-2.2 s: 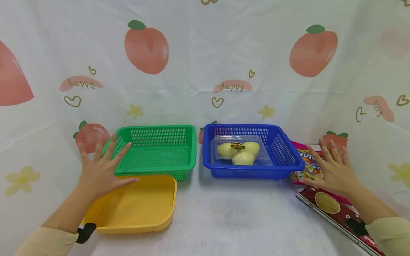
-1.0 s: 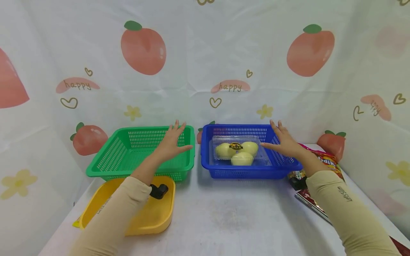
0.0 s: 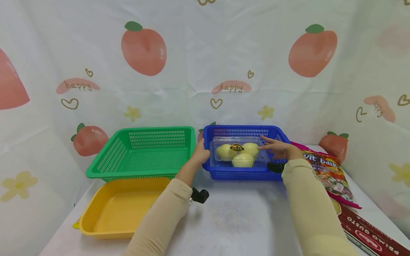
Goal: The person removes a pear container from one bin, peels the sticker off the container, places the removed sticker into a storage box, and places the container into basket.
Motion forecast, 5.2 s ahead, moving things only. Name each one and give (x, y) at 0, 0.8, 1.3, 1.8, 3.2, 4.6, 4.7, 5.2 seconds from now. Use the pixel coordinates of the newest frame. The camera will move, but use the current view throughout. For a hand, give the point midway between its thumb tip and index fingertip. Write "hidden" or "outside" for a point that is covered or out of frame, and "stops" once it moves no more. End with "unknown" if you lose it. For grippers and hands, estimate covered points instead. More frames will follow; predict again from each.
clear plastic container of pears: (240, 152) (240, 152) (238, 152) (238, 151) (243, 137) (232, 160) (231, 163) (229, 182)
left hand: (203, 146) (202, 147) (202, 147) (202, 147) (214, 129) (209, 161) (207, 166) (203, 189)
right hand: (259, 142) (257, 150) (256, 150) (257, 146) (264, 129) (259, 152) (259, 156) (260, 176)

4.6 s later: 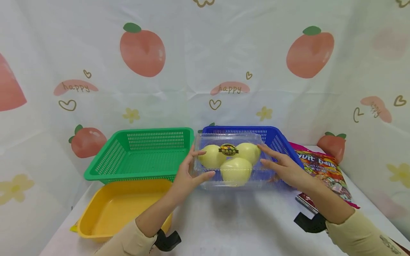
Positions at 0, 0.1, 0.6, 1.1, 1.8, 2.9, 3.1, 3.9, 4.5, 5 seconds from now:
clear plastic container of pears: (231, 161) (230, 164) (229, 183) (228, 201) (229, 213) stops
left hand: (208, 162) (206, 167) (202, 190) (201, 212) (201, 225) stops
right hand: (258, 152) (258, 156) (260, 177) (260, 196) (259, 208) (254, 211) (257, 206) (229, 188) (217, 195) (219, 198)

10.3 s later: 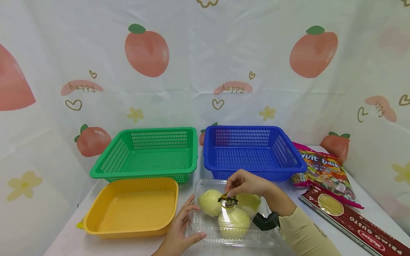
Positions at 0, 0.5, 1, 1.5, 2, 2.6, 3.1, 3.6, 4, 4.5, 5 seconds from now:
black and gold sticker: (227, 201) (228, 201) (228, 201) (230, 201) (230, 200) (231, 199) (231, 199) (240, 183) (234, 183) (224, 178) (208, 174)
left hand: (201, 222) (201, 223) (201, 223) (201, 223) (201, 222) (201, 222) (201, 221) (201, 221) (202, 220) (201, 220) (188, 213)
right hand: (226, 198) (226, 197) (227, 197) (229, 196) (230, 196) (231, 194) (232, 194) (239, 178) (235, 179) (223, 175) (205, 170)

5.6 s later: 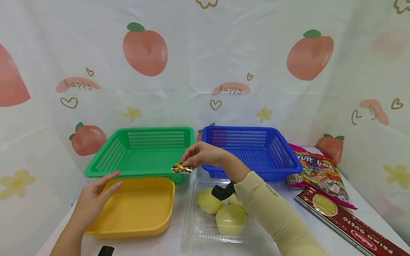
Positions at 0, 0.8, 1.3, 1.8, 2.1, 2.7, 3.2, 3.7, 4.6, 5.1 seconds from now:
black and gold sticker: (181, 169) (161, 174) (147, 190) (138, 197) (138, 199) (136, 203) (135, 205) (135, 205) (138, 209) (139, 212)
left hand: (117, 179) (95, 190) (95, 189) (93, 190) stops
right hand: (180, 165) (159, 170) (144, 183) (135, 192) (134, 195) (134, 201) (132, 201) (131, 201) (130, 203) (130, 199)

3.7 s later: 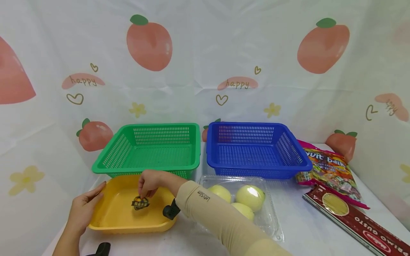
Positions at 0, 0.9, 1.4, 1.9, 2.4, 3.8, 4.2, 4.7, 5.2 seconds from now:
black and gold sticker: (140, 203) (143, 207) (144, 210) stops
left hand: (99, 187) (99, 188) (97, 187) (103, 179) (130, 177) (187, 207) (197, 215) (201, 221) (204, 221)
right hand: (137, 198) (136, 200) (136, 196) (148, 192) (182, 187) (258, 203) (265, 208) (265, 212) (258, 216)

